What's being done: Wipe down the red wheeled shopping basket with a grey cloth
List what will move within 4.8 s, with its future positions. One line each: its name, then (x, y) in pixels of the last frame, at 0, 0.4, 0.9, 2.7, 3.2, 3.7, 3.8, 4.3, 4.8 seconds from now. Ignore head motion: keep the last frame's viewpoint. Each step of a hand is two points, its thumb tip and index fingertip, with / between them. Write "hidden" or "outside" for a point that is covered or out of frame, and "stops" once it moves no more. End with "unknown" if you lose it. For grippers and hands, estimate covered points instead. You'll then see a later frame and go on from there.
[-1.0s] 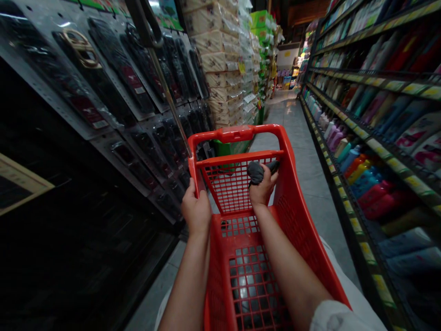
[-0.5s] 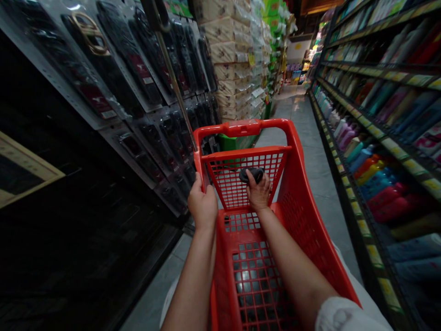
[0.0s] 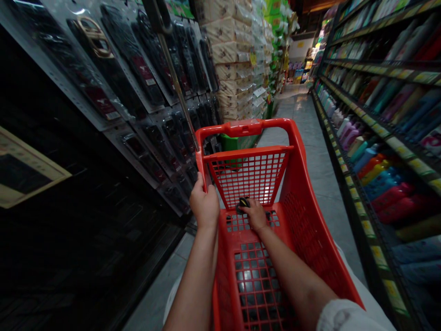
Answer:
grey cloth: (243, 204) (228, 164) (227, 192) (269, 168) (259, 207) (245, 206) (234, 213) (254, 208) (224, 219)
right hand: (246, 209)/(238, 207) (234, 171)/(225, 162) (226, 198)/(218, 197) (271, 182)/(266, 166) (266, 212)/(258, 206) (243, 213)/(239, 207) (236, 217)/(232, 213) (260, 214)/(252, 210) (224, 224)/(219, 221)

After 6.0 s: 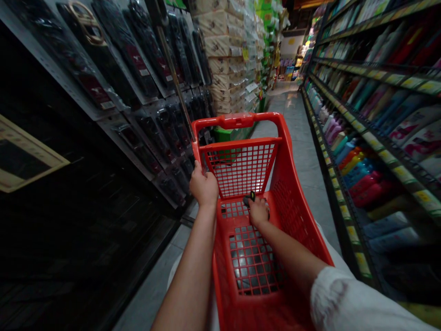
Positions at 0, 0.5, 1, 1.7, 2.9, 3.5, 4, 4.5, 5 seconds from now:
grey cloth: (249, 200) (251, 203) (223, 212) (238, 207) (246, 204) (219, 221) (220, 216) (214, 213) (206, 223)
left hand: (206, 174)/(198, 160) (206, 174)/(198, 160) (206, 174)/(197, 161) (209, 172)/(197, 159) (215, 176)/(199, 160) (206, 177)/(195, 159) (202, 177)/(195, 166) (201, 176)/(202, 166) (209, 177)/(206, 170)
right hand: (253, 204)/(249, 202) (256, 207)/(252, 201) (225, 216)/(219, 213) (235, 213)/(232, 213) (251, 210)/(246, 206) (216, 221)/(215, 207) (217, 224)/(217, 204) (221, 233)/(205, 217) (222, 232)/(202, 226)

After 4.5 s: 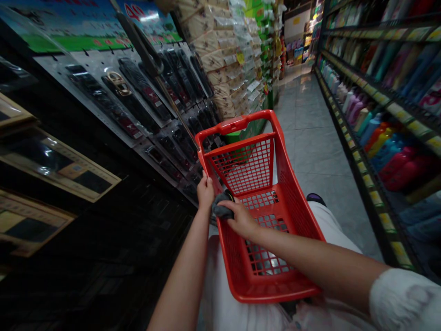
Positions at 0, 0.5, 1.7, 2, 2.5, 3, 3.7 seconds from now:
grey cloth: (222, 207) (216, 215) (240, 286) (244, 229) (230, 230) (237, 240) (228, 205)
right hand: (229, 222)/(215, 210) (230, 222)/(212, 218) (253, 294)/(231, 307) (244, 241)/(229, 224) (224, 235)/(224, 217) (229, 233)/(229, 221) (223, 198)/(224, 194)

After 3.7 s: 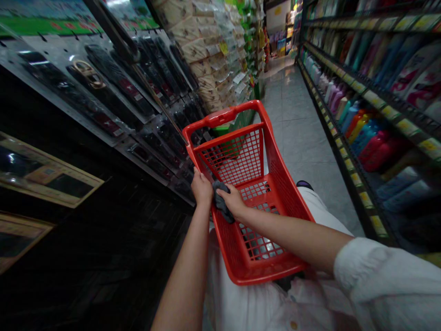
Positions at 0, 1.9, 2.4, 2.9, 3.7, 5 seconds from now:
grey cloth: (221, 199) (245, 239) (250, 256) (244, 235) (238, 209) (254, 221)
left hand: (201, 174)/(199, 167) (201, 173)/(202, 165) (202, 174)/(203, 165) (202, 174)/(202, 165) (209, 177)/(203, 165) (222, 179)/(219, 173)
right hand: (215, 192)/(216, 188) (233, 246)/(237, 246) (244, 251)/(243, 245) unknown

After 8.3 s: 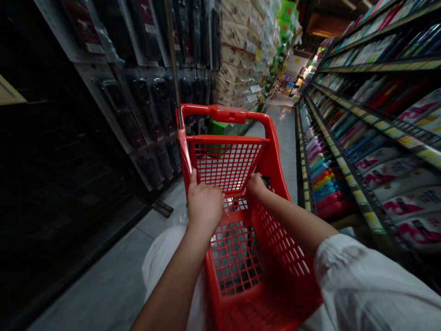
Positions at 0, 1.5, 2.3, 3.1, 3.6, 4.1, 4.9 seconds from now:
grey cloth: (264, 182) (269, 202) (269, 189) (266, 163) (271, 132) (275, 174) (266, 169)
right hand: (246, 191)/(247, 190) (274, 218)/(276, 220) (256, 202)/(254, 201) (257, 163)/(257, 164) (276, 140)/(267, 129) (282, 185)/(269, 177) (254, 178)/(253, 179)

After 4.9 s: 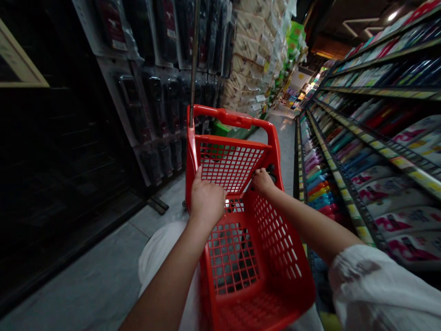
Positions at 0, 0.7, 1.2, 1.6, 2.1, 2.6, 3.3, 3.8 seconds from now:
grey cloth: (267, 175) (253, 201) (256, 214) (265, 182) (261, 202) (267, 188) (275, 250) (274, 180)
right hand: (255, 182)/(254, 183) (241, 209)/(240, 206) (237, 226)/(238, 224) (250, 190)/(250, 189) (249, 216)/(247, 217) (253, 191)/(253, 193) (269, 270)/(266, 271) (262, 188)/(261, 191)

